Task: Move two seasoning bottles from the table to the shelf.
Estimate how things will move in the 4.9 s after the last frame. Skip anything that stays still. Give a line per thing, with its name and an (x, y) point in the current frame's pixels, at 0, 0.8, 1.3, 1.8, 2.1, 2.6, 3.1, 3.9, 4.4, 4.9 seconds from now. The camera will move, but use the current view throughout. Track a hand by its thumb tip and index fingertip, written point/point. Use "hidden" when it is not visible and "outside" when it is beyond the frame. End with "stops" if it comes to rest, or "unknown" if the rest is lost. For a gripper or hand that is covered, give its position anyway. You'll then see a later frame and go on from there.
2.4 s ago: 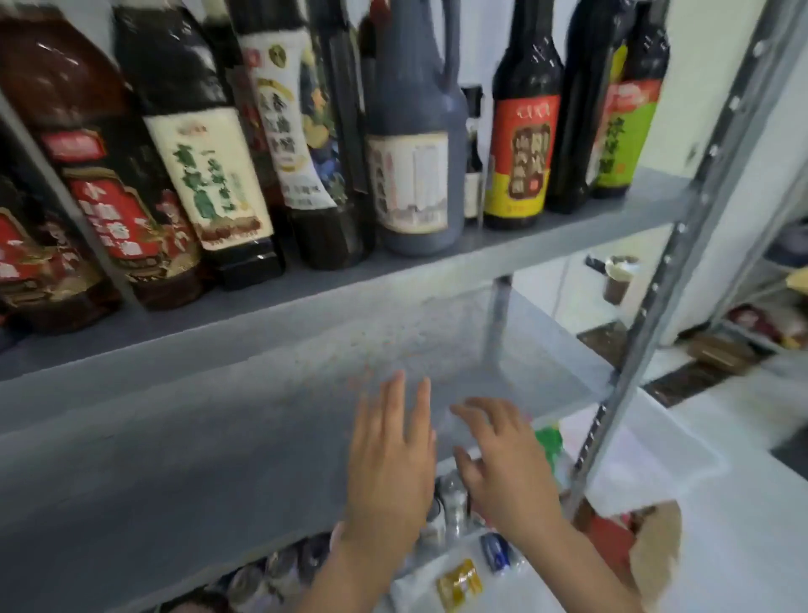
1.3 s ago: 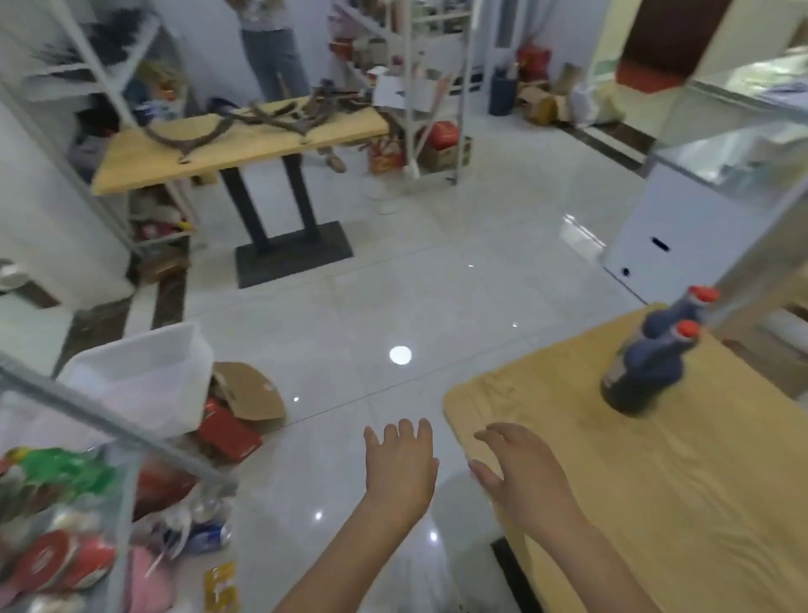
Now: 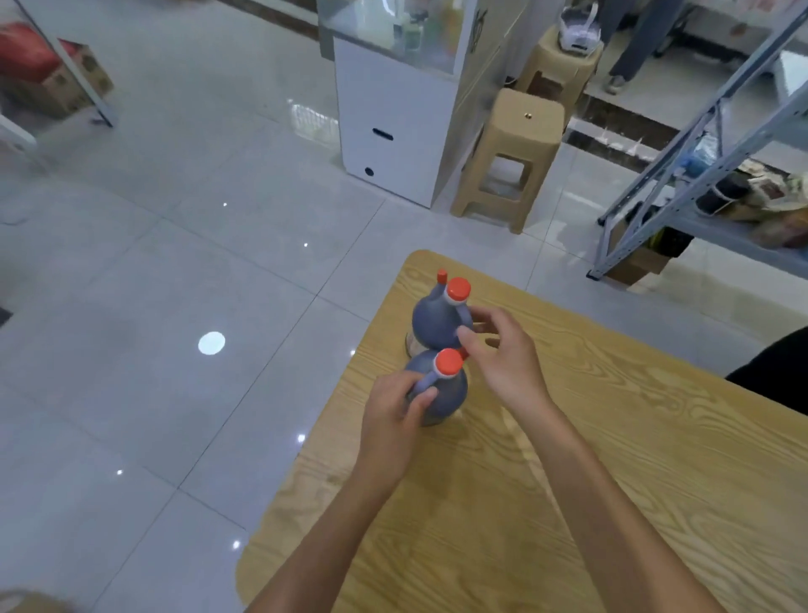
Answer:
dark vinegar jug with red cap: (438, 387) (410, 512) outside hidden hidden hidden hidden hidden hidden hidden
dark vinegar jug with red cap and white label: (441, 319) (485, 467) outside hidden hidden hidden hidden hidden hidden hidden
left hand: (431, 387)/(426, 399) (406, 439)/(374, 483) outside unknown
right hand: (459, 329)/(464, 311) (475, 426)/(499, 462) outside unknown

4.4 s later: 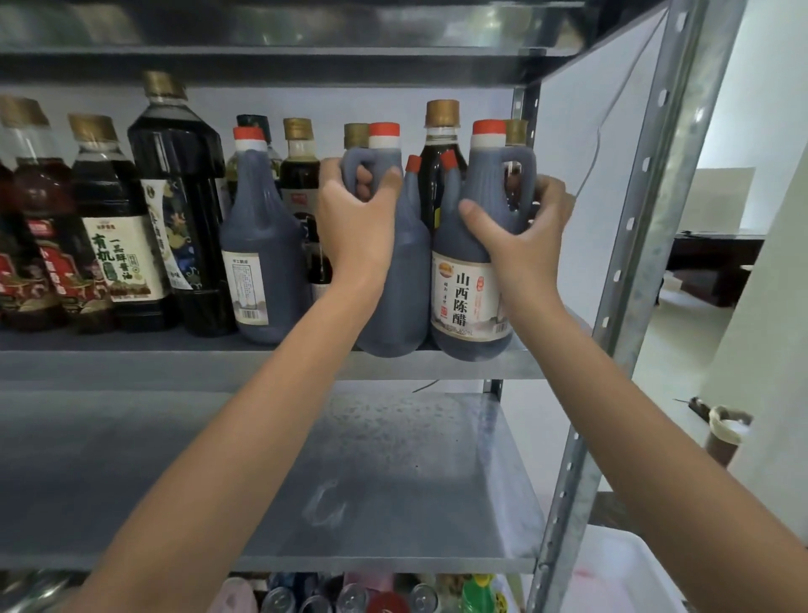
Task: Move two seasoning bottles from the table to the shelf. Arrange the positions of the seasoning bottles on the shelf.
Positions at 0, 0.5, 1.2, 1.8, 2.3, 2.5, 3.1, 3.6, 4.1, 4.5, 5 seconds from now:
dark vinegar jug with red cap: (396, 253) (387, 248) (387, 241) (386, 241) (384, 240) (384, 240) hidden hidden hidden hidden hidden
left hand: (391, 167)/(369, 172) (422, 298)/(347, 243) (411, 288)/(352, 236) (405, 284)/(349, 237) (365, 382)/(348, 331) (331, 444)/(329, 378) outside outside outside outside outside
right hand: (462, 202)/(511, 188) (437, 326)/(520, 240) (437, 312)/(505, 234) (435, 310)/(484, 235) (455, 366)/(508, 312) (431, 433)/(464, 371) outside outside outside outside outside

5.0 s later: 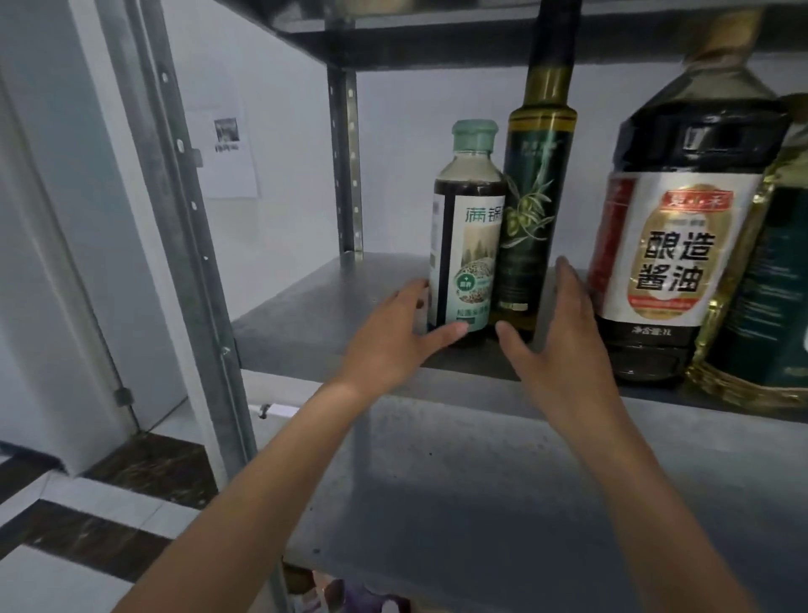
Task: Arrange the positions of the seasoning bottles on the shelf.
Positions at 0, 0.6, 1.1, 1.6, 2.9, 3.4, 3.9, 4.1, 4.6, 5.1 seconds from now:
small sauce bottle with mint-green cap: (466, 234) (443, 233) (424, 232) (398, 222) (388, 206) stops
tall olive oil bottle with green label: (530, 196) (524, 202) (489, 203) (452, 188) (425, 181) stops
left hand: (471, 323)/(441, 285) (447, 313)/(443, 265) (431, 305)/(415, 254) (404, 281)/(397, 246) (399, 239)/(384, 227) (395, 236)/(381, 226) (394, 241)/(380, 230) (376, 262)/(364, 245) (408, 315)/(401, 317) (525, 377)/(507, 326)
right hand: (495, 321)/(557, 250) (481, 314)/(517, 274) (451, 319)/(489, 278) (422, 300)/(461, 260) (409, 257)/(441, 233) (407, 253)/(433, 231) (408, 256)/(433, 233) (412, 262)/(444, 239) (436, 322)/(442, 307) (646, 392)/(643, 357)

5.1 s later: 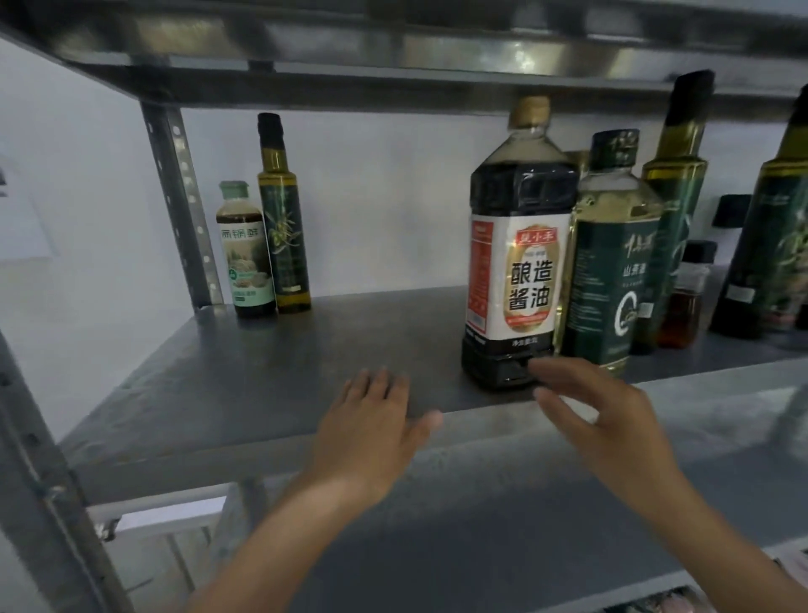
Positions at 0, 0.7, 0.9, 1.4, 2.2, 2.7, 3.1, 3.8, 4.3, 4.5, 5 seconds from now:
large soy sauce bottle with white and red label: (519, 253) (510, 255) (499, 255) (433, 253) (256, 244) (229, 242) (226, 239) (230, 241) (252, 240) (272, 241) (341, 237)
camellia oil bottle with dark green label: (610, 259) (602, 267) (592, 269) (529, 269) (405, 270) (344, 257) (340, 244) (331, 239) (323, 237) stops
left hand: (436, 407)/(406, 360) (525, 344)/(491, 306) (511, 345)/(478, 303) (447, 351)/(423, 309) (275, 332)/(272, 303) (244, 316)/(237, 292) (242, 308)/(235, 286) (244, 310)/(238, 288) (266, 313)/(261, 291) (281, 315)/(282, 292) (333, 322)/(341, 296)
right hand: (533, 394)/(525, 366) (571, 367)/(596, 316) (559, 376)/(586, 328) (506, 385)/(531, 315) (398, 390)/(400, 310) (330, 348)/(357, 297) (325, 318)/(358, 284) (319, 302)/(344, 271) (293, 323)/(307, 279) (281, 332)/(292, 288) (348, 325)/(353, 290)

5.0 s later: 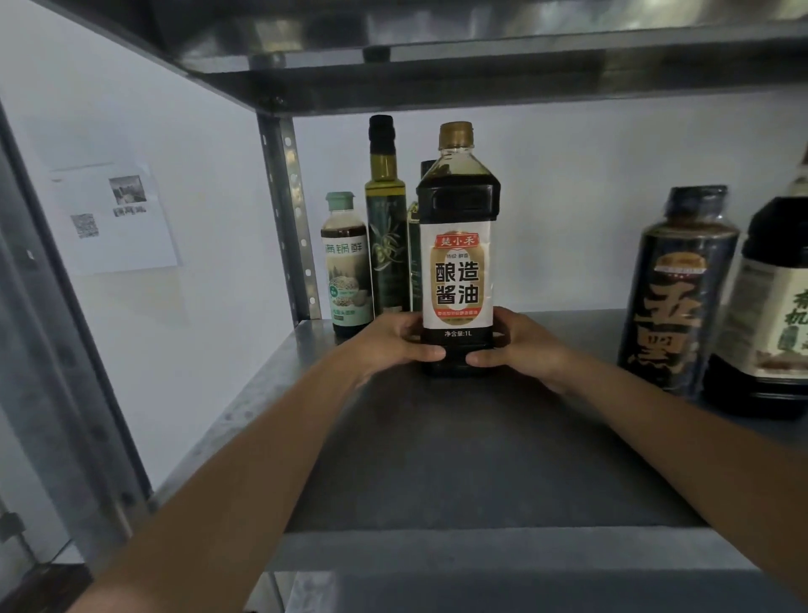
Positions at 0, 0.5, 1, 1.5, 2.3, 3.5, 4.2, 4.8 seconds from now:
large soy sauce bottle with white and red label: (457, 255) (473, 250) (495, 245) (496, 239) (493, 239) (506, 242) stops
black sauce bottle with gold characters: (677, 297) (677, 297) (677, 297) (677, 297) (677, 297) (677, 297) (657, 296) (583, 272)
soy sauce bottle with cream label and gold cap: (768, 303) (768, 303) (768, 303) (768, 303) (768, 303) (768, 303) (740, 277) (638, 260)
left hand: (443, 356)/(452, 323) (428, 361)/(437, 336) (432, 358)/(423, 337) (430, 360)/(423, 337) (430, 361)/(422, 337) (666, 422)/(600, 356) (658, 374)/(606, 328) (590, 335)/(559, 311)
right hand: (460, 359)/(463, 315) (432, 323)/(502, 283) (458, 319)/(521, 282) (464, 307)/(515, 274) (483, 321)/(510, 276) (777, 431)/(806, 390) (705, 381)/(710, 333) (614, 340)/(625, 308)

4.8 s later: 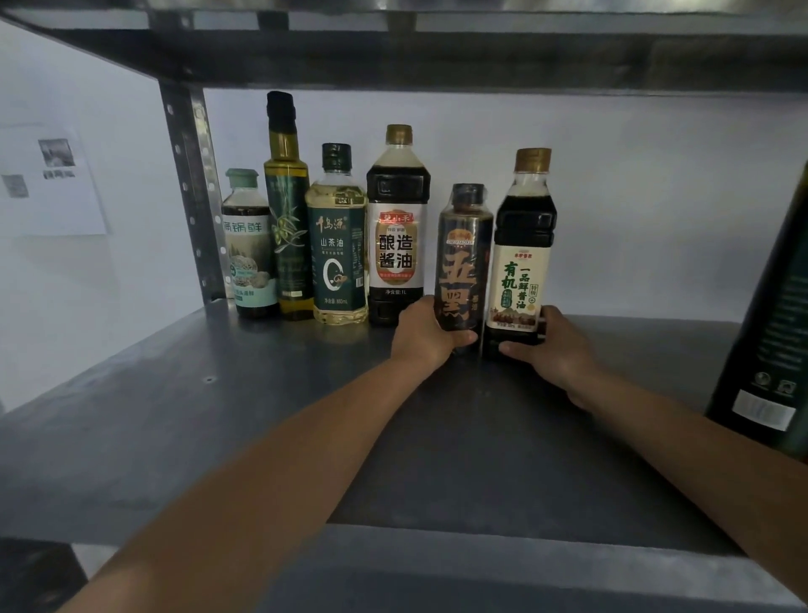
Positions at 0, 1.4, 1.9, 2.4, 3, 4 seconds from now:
soy sauce bottle with cream label and gold cap: (521, 262) (506, 252) stops
tall olive oil bottle with green label: (775, 341) (775, 341) (775, 341) (775, 341) (775, 341) (676, 264)
small bottle of red oil with black cap: outside outside outside outside outside (740, 373)
left hand: (474, 336)/(453, 308) (470, 317)/(432, 288) (457, 340)/(429, 321) (495, 401)/(474, 382) (648, 481)/(586, 385) (674, 385)/(622, 329)
right hand: (497, 343)/(519, 312) (487, 326)/(510, 297) (504, 347)/(517, 328) (556, 427)/(536, 396) outside (699, 429)/(715, 386)

